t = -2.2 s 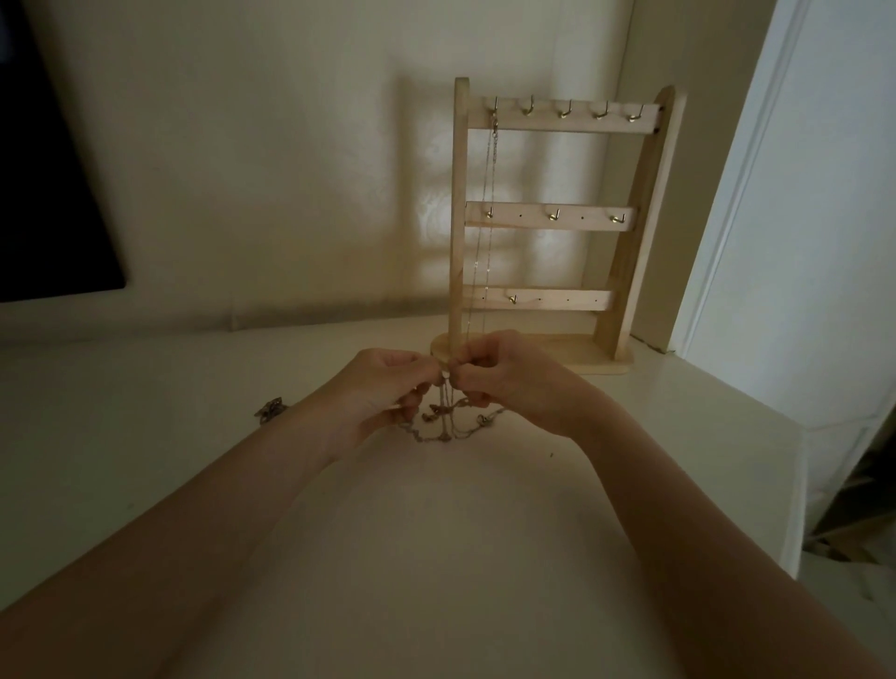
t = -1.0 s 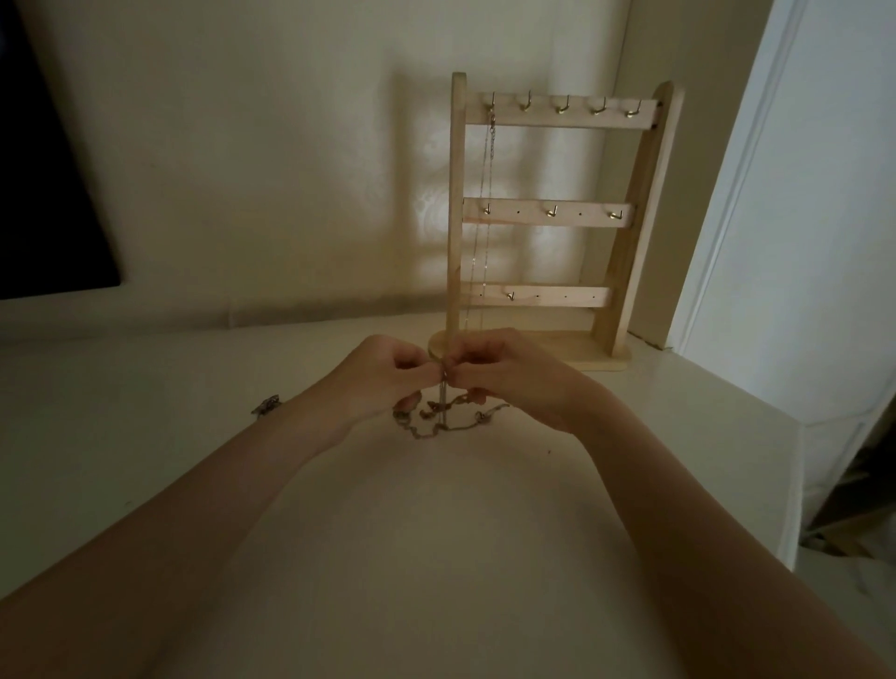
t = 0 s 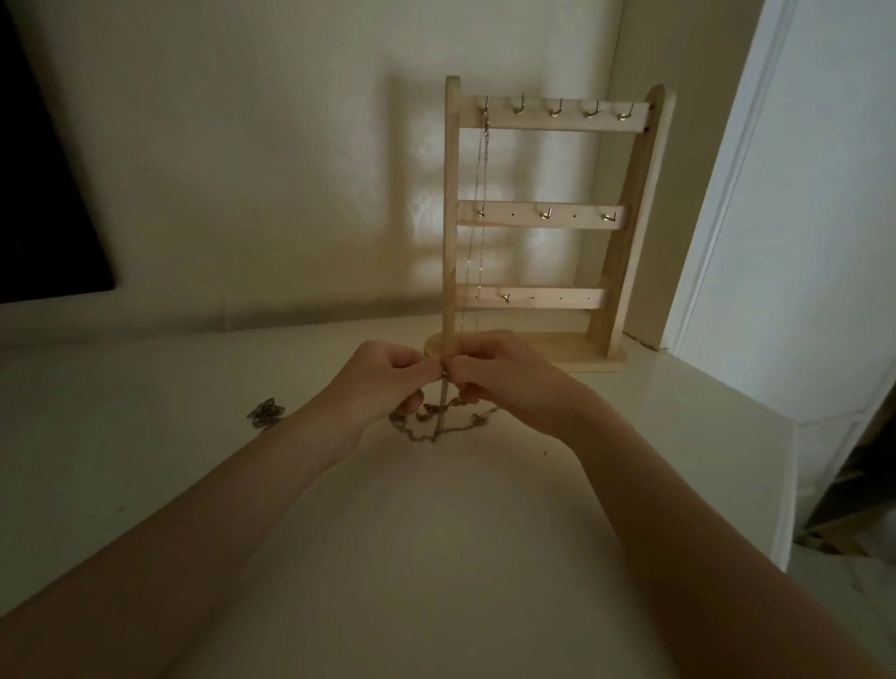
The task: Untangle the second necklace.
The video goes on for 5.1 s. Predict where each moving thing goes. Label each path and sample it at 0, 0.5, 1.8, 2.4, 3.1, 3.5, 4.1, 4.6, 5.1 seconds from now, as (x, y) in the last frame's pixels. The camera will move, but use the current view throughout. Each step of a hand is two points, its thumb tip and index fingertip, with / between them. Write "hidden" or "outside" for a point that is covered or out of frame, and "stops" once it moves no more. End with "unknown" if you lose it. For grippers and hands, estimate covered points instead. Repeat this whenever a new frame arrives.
left hand: (442, 368)/(446, 391) (452, 373)/(451, 390) (446, 354)/(435, 356) (443, 353)/(428, 347) (433, 351)/(426, 350) (442, 355)/(440, 359) (434, 355)/(426, 362) (438, 360)/(430, 365) (421, 352)/(422, 356)
right hand: (441, 374)/(451, 385) (437, 368)/(446, 376) (436, 355)/(449, 333) (439, 349)/(446, 330) (424, 358)/(436, 333) (433, 353)/(445, 328) (434, 354)/(426, 354) (441, 355)/(443, 367) (434, 350)/(427, 365)

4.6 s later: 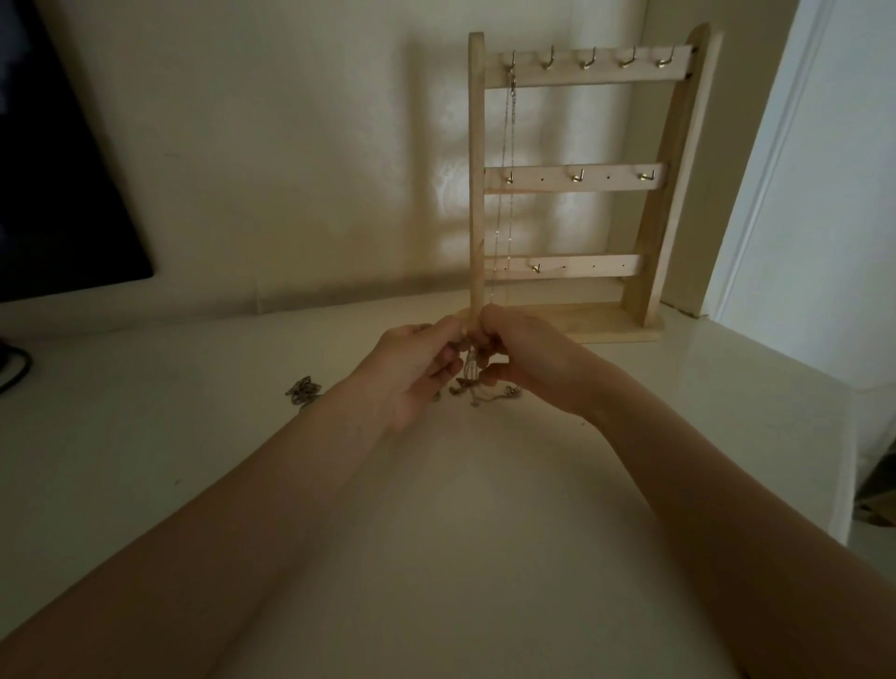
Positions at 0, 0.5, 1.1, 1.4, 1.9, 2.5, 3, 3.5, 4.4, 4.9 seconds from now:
thin silver pendant necklace: (473, 372) (467, 372) (469, 367) (480, 363) (492, 362) (496, 365) (486, 374) (485, 359) (455, 382) (468, 377)
left hand: (471, 333)/(463, 338) (453, 325)/(455, 329) (437, 322)/(433, 320) (441, 320)/(439, 316) (454, 311)/(452, 306) (489, 329)/(495, 335) (478, 345)/(484, 352) (449, 324)/(453, 327) (466, 301)/(468, 307) (468, 305)/(470, 308)
right hand: (473, 328)/(477, 339) (466, 323)/(460, 338) (463, 346)/(476, 350) (479, 338)/(491, 339) (495, 329)/(501, 330) (483, 328)/(488, 340) (476, 333)/(478, 347) (473, 343)/(465, 349) (455, 348)/(454, 351) (458, 345)/(451, 342)

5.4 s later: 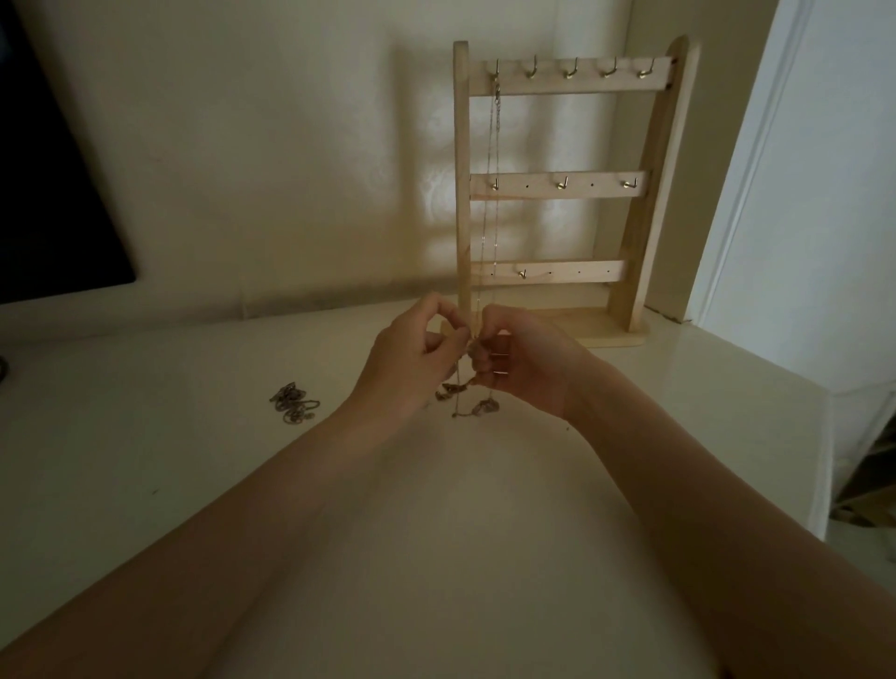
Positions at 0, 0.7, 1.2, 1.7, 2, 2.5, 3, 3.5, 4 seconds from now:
thin silver pendant necklace: (472, 381) (478, 367) (488, 356) (479, 337) (502, 347) (500, 370) (478, 372) (466, 361) (458, 364)
left hand: (465, 326)/(465, 332) (461, 336)/(460, 345) (461, 336)/(475, 357) (433, 317)/(449, 337) (431, 320)/(436, 336) (471, 338)/(479, 349) (448, 300)/(448, 314) (417, 308)/(427, 319) (398, 284)/(430, 366)
right hand: (476, 342)/(471, 343) (470, 309)/(478, 313) (508, 289)/(512, 290) (500, 283)/(502, 285) (511, 275)/(509, 279) (493, 294)/(492, 297) (468, 318)/(477, 319) (474, 308)/(484, 335) (461, 333)/(461, 341)

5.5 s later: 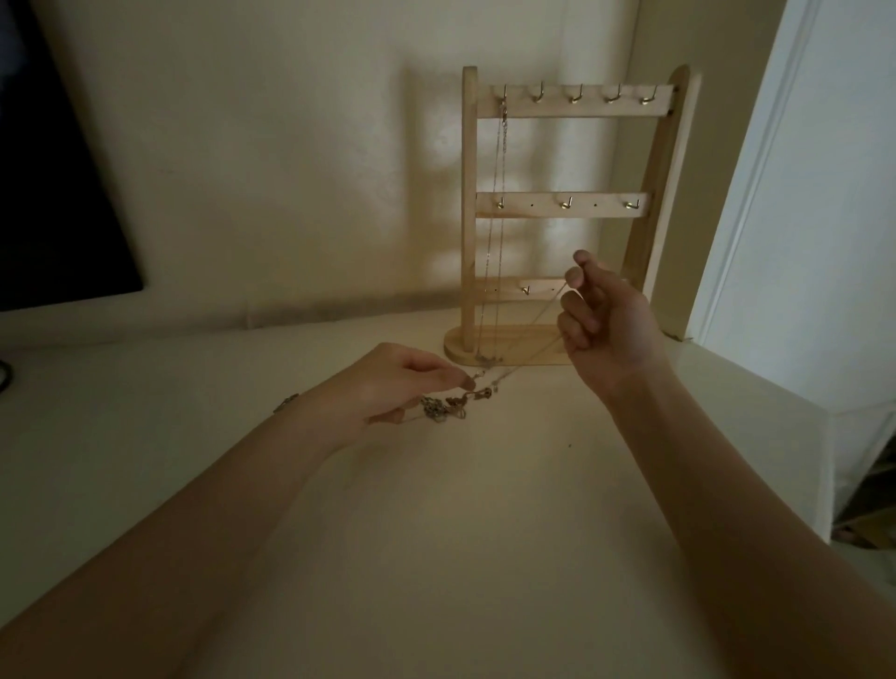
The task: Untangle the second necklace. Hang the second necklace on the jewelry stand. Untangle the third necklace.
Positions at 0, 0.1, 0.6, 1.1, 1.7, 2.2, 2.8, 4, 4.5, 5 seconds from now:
thin silver pendant necklace: (501, 367) (504, 370) (492, 379) (472, 394) (479, 396) (473, 392) (539, 223) (539, 212) (534, 225) (531, 216)
left hand: (462, 374)/(473, 386) (459, 367)/(468, 379) (461, 352)/(484, 373) (450, 315)/(475, 343) (446, 324)/(461, 355) (454, 300)/(473, 324) (508, 127)/(530, 147) (523, 197)/(541, 208) (525, 294)/(535, 309) (468, 384)/(470, 382)
right hand: (576, 267)/(573, 257) (576, 267)/(574, 258) (583, 272)/(579, 260) (477, 341)/(462, 342) (486, 329)/(476, 331) (489, 325)/(479, 329) (555, 118)/(546, 129) (549, 210)/(547, 223) (535, 315)/(529, 320) (470, 355)/(467, 356)

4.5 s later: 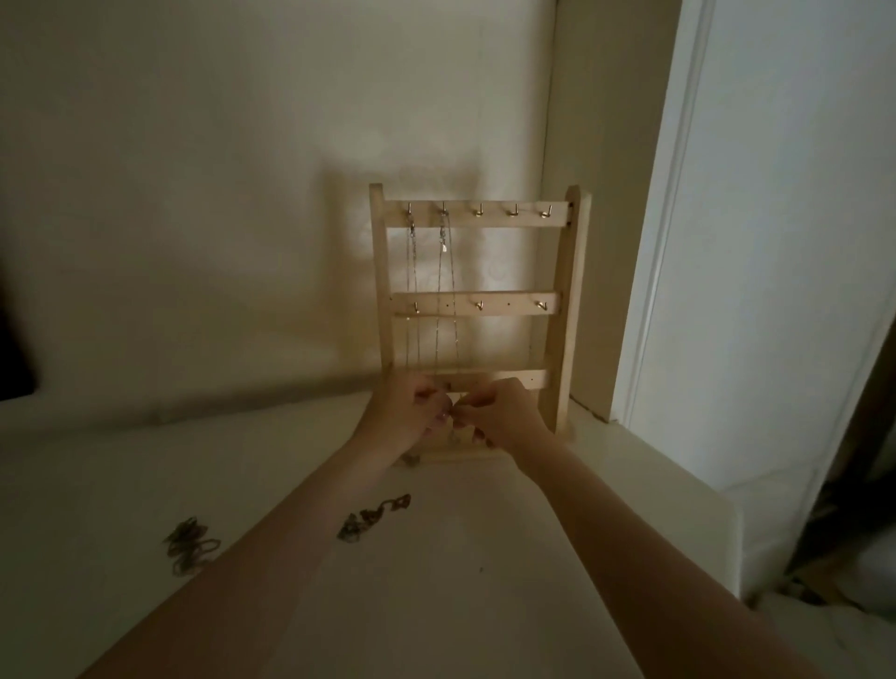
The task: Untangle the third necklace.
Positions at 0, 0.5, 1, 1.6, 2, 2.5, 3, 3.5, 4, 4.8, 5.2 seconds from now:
bunched silver chain necklace: (351, 528) (351, 528) (346, 535) (350, 510) (365, 503) (360, 503) (352, 490) (348, 503) (362, 512) (347, 486) (350, 489)
gold chain necklace: (385, 508) (385, 508) (403, 501) (393, 513) (385, 523) stops
left hand: (444, 394)/(454, 409) (381, 499)/(383, 497) (338, 515)/(360, 510) (340, 476)/(346, 480) (358, 488)/(363, 493) (360, 490)/(362, 502) (339, 488)/(337, 499) (343, 483)/(338, 494) (358, 498)/(362, 495) (334, 481)/(335, 490) (346, 477)/(338, 486)
right hand: (456, 413)/(451, 417) (386, 464)/(384, 463) (393, 473)/(391, 470) (362, 508)/(360, 513) (373, 491)/(376, 486) (370, 498)/(371, 473) (391, 466)/(403, 453) (359, 491)/(356, 491) (367, 503)/(369, 514) (385, 454)/(386, 469) (377, 471)/(382, 478)

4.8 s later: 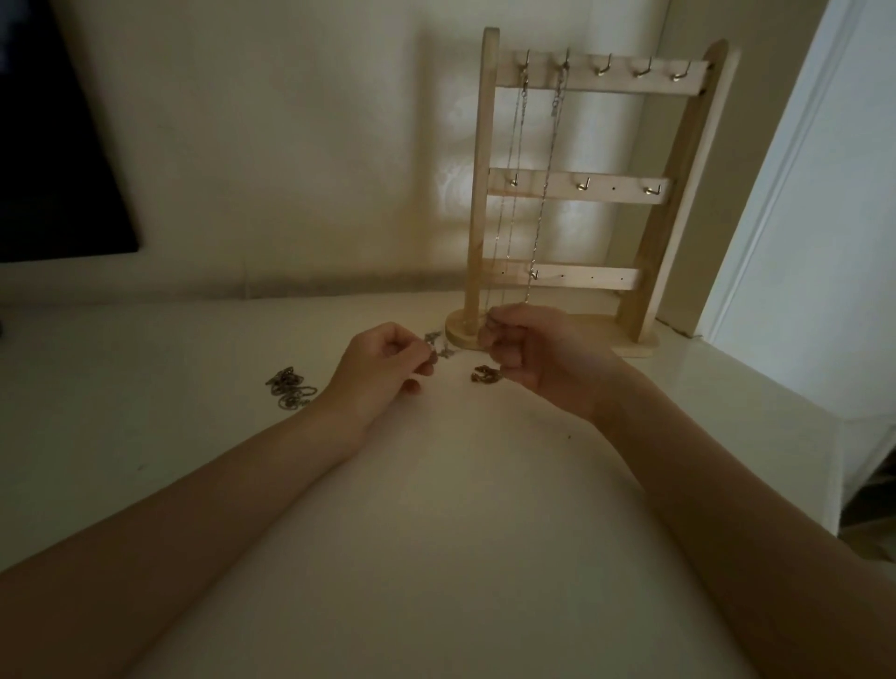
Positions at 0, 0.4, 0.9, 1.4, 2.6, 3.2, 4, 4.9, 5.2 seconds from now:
bunched silver chain necklace: (441, 346) (446, 347) (449, 342) (447, 351) (458, 351) (455, 374) (473, 376) stops
left hand: (427, 342)/(430, 349) (442, 336)/(439, 338) (450, 334)/(453, 333) (448, 336)/(445, 336) (442, 331)/(448, 338) (457, 358)/(447, 333) (461, 359)/(471, 353) (464, 356)/(471, 366) (432, 331)/(435, 332)
right hand: (483, 317)/(486, 327) (472, 334)/(480, 337) (442, 363)/(447, 369) (445, 357)/(446, 371) (463, 342)/(462, 349) (461, 369)/(460, 346) (468, 353)/(474, 334) (470, 380)/(476, 358) (475, 360)/(469, 367)

